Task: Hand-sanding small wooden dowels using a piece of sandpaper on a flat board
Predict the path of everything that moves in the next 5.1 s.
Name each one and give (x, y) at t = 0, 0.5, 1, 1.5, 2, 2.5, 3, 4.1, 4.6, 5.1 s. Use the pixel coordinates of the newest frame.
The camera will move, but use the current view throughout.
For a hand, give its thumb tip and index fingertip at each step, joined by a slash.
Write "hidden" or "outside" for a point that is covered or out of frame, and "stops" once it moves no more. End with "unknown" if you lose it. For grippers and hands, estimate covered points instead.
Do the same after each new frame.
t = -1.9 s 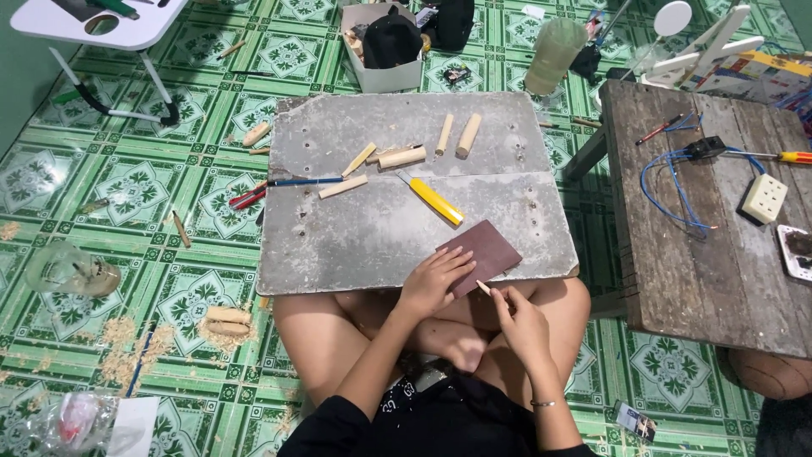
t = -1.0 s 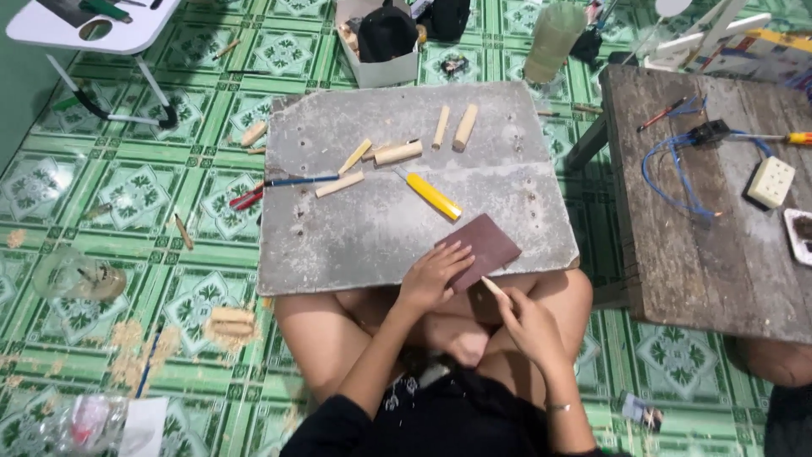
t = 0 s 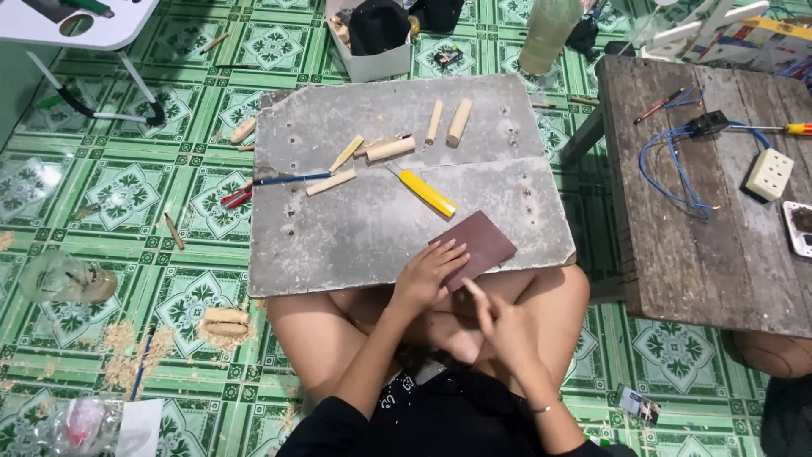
small pointed wooden dowel: (476, 291) (485, 290) (493, 289) (491, 289) (490, 288) (483, 290) (484, 289) (484, 286) (475, 290) (478, 289)

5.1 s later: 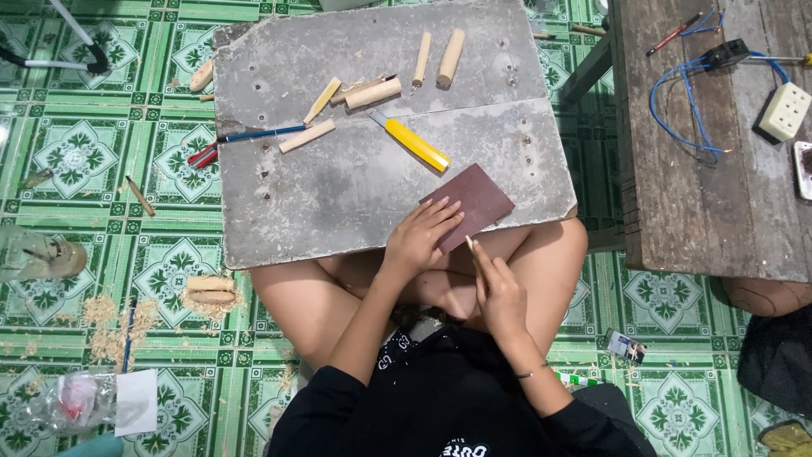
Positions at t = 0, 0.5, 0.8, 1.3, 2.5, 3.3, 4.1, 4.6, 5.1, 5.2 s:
small pointed wooden dowel: (473, 249) (468, 251) (466, 252) (473, 251) (468, 240) (464, 248) (457, 254) (463, 252) (467, 246) (480, 239)
right hand: (479, 265)/(475, 245) (468, 263)/(463, 244) (466, 262)/(461, 243) (479, 260)/(478, 252) (466, 255)/(463, 244) (466, 257)/(467, 250) (458, 264)/(461, 253) (461, 263)/(463, 252) (470, 256)/(472, 247) (475, 253)/(477, 244)

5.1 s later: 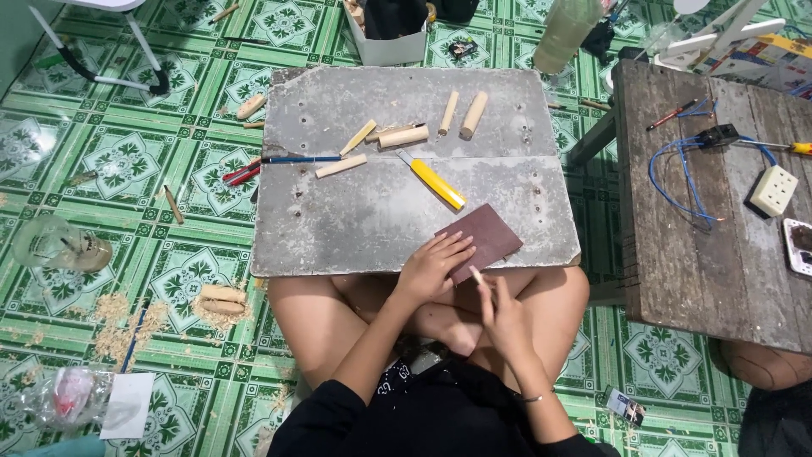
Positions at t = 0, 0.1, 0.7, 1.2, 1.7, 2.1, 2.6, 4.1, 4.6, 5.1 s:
small pointed wooden dowel: (478, 278) (490, 273) (478, 279) (476, 277) (488, 276) (489, 274) (482, 276) (495, 279) (475, 294) (491, 283)

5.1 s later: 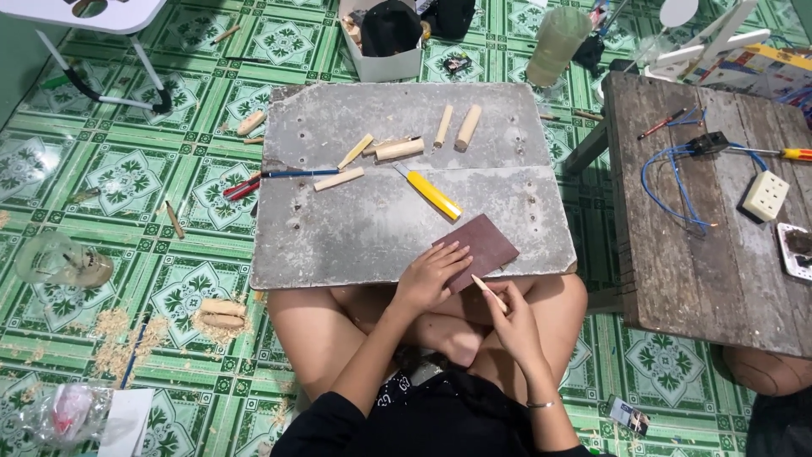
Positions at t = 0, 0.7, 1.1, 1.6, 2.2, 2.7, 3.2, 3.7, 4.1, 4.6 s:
small pointed wooden dowel: (488, 292) (482, 292) (489, 287) (487, 287) (475, 295) (470, 294) (480, 284) (480, 287) (485, 287) (481, 294)

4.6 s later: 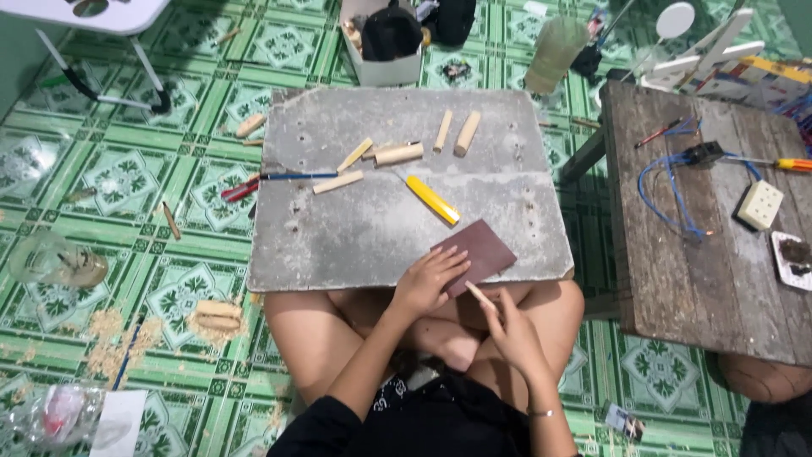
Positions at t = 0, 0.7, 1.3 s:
small pointed wooden dowel: (480, 296) (499, 284) (520, 300)
left hand: (447, 290)/(470, 262) (447, 290)/(469, 263) (347, 340)/(335, 302)
right hand: (479, 303)/(482, 293) (498, 295)/(498, 283) (522, 311)/(523, 300)

